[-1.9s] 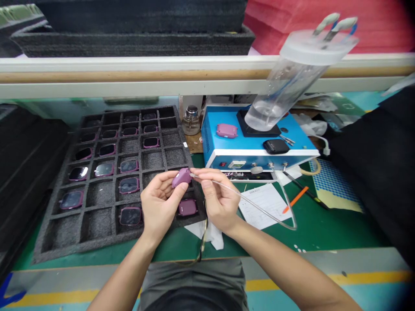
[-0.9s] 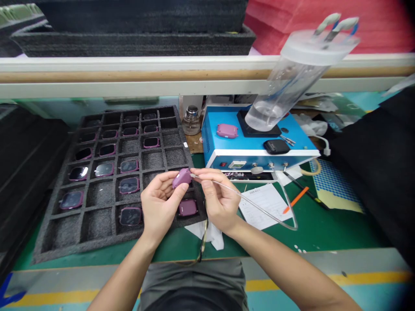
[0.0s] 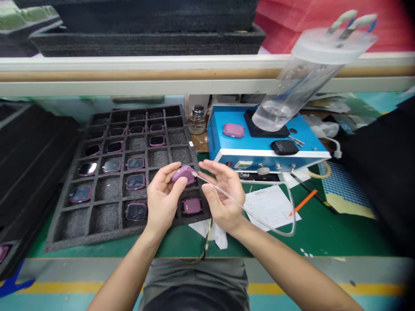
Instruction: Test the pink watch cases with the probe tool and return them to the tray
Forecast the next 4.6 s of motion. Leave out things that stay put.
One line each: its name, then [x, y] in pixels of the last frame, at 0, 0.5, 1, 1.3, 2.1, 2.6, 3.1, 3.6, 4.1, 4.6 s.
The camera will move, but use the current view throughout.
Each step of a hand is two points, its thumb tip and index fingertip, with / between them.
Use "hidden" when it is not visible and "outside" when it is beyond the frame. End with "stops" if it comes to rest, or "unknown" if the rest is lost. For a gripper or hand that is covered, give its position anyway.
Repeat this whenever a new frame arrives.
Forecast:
clear probe tube: [266, 225] [260, 247] [242, 259] [238, 236] [267, 253] stops
pink watch case: [184, 175] [175, 189] [157, 212] [112, 204] [166, 174] [165, 173] [170, 178] [168, 178] [180, 181] [182, 185]
pink watch case: hidden [190, 177] [190, 177] [189, 176] [186, 173] [187, 169] [190, 172] [189, 178] hidden hidden
left hand: [189, 177]/[182, 166] [182, 195]/[173, 183] [159, 221]/[151, 210] [121, 208]/[114, 192] [187, 175]/[183, 173] [192, 173]/[185, 171] [192, 177]/[184, 171] [179, 165]/[176, 172] [179, 169]/[182, 172] [185, 182]/[184, 181]
right hand: [204, 184]/[206, 167] [183, 196]/[179, 195] [164, 210]/[164, 215] [168, 187]/[168, 187] [196, 174]/[191, 172] [196, 174]/[191, 170] [198, 176]/[194, 176] [199, 180]/[197, 181] [192, 188]/[188, 188] [184, 194]/[187, 182]

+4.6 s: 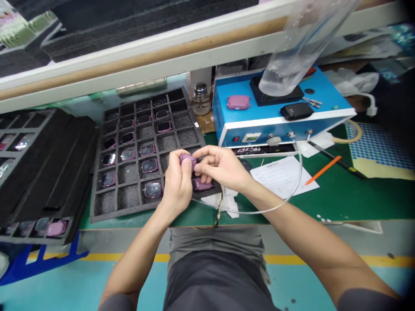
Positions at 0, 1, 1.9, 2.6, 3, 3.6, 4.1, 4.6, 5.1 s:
clear probe tube: [269, 210] [280, 225] [234, 168] [231, 168] [231, 167] [244, 158] [251, 156] stops
pink watch case: [187, 162] [170, 162] [178, 161] [179, 161] [179, 161] [180, 157] stops
left hand: [190, 158]/[189, 158] [170, 162]/[169, 157] [181, 167]/[175, 153] [183, 168]/[177, 154] [183, 168]/[177, 155] [183, 165]/[175, 151] stops
right hand: [190, 168]/[193, 159] [239, 254]/[227, 270] [199, 160]/[192, 156] [200, 159]/[192, 157] [200, 160]/[192, 158] [198, 154]/[189, 155] stops

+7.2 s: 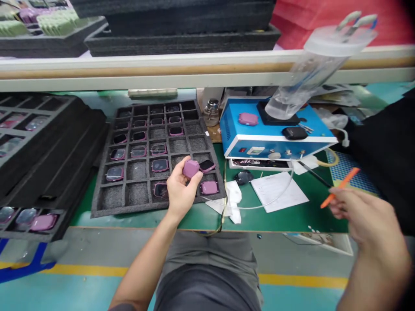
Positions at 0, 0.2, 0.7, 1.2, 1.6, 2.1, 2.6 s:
pink watch case: [191, 168] [189, 168] [180, 167] [183, 164] [186, 165] stops
orange stick tool: [340, 187] [361, 177] [224, 162] [237, 159] [238, 165] [230, 162] [231, 162]
left hand: [203, 171]/[191, 157] [201, 170]/[189, 156] [176, 162]/[191, 165] [193, 168]/[189, 157] [193, 169]/[191, 158] [181, 161]/[193, 162] [181, 164]/[194, 163]
right hand: [332, 190]/[332, 198] [350, 173]/[345, 180] [205, 162]/[197, 161] [217, 160]/[213, 159] [218, 166]/[213, 165] [211, 163]/[207, 161] [212, 162]/[207, 160]

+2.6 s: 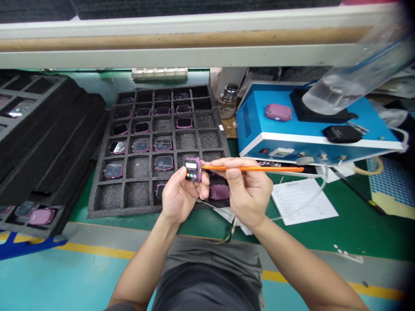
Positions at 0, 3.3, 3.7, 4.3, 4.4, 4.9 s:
clear probe tube: [298, 207] hidden [356, 237] [337, 309] [334, 290] [291, 199]
pink watch case: [216, 167] [216, 167] [216, 167] [216, 167] [216, 167] [159, 151]
orange stick tool: [253, 168] [336, 203] stops
black and yellow cable: [233, 225] [233, 225] [233, 225] [233, 225] [233, 225] [237, 211]

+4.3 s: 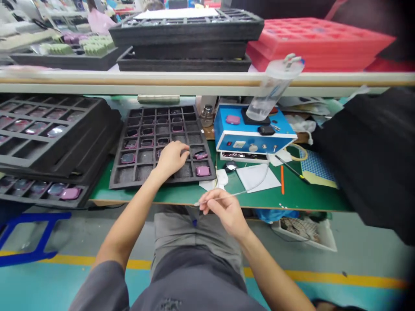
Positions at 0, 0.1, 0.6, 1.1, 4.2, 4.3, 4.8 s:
clear probe tube: [246, 190] [246, 184] [240, 161] [232, 151] [243, 143] [245, 140] [237, 149]
pink watch case: [201, 155] [201, 155] [164, 143] [175, 150] [188, 150] [189, 150] [192, 148]
black and yellow cable: [216, 177] [216, 177] [217, 184] [210, 185] [214, 177] stops
left hand: [190, 152]/[192, 150] [200, 156]/[201, 151] [163, 141]/[160, 137] [172, 147]/[176, 142] [194, 144]/[188, 141] [190, 144]/[187, 140] [196, 146]/[191, 139]
right hand: [207, 198]/[205, 200] [208, 186]/[204, 185] [183, 155]/[179, 156] [186, 140]/[189, 141] [212, 132]/[206, 134] [216, 132]/[209, 135] [205, 143]/[201, 138]

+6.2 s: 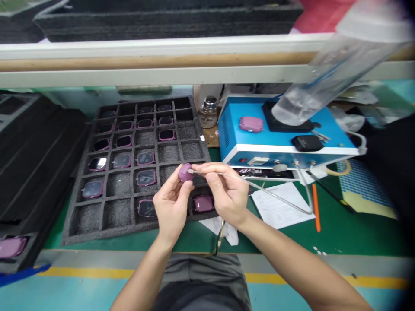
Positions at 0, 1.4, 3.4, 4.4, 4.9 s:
clear probe tube: [276, 197] [283, 195] [300, 196] [278, 201] [276, 198]
pink watch case: [186, 173] [188, 170] [200, 179] stops
pink watch case: [167, 135] [167, 135] [168, 132] [194, 168] [193, 168]
left hand: [192, 180]/[183, 165] [193, 179]/[181, 162] [168, 133]/[167, 127] [198, 174]/[193, 166] [198, 174]/[193, 164]
right hand: [209, 173]/[200, 173] [209, 170]/[199, 170] [225, 160]/[218, 158] [212, 171]/[206, 168] [212, 170]/[206, 168]

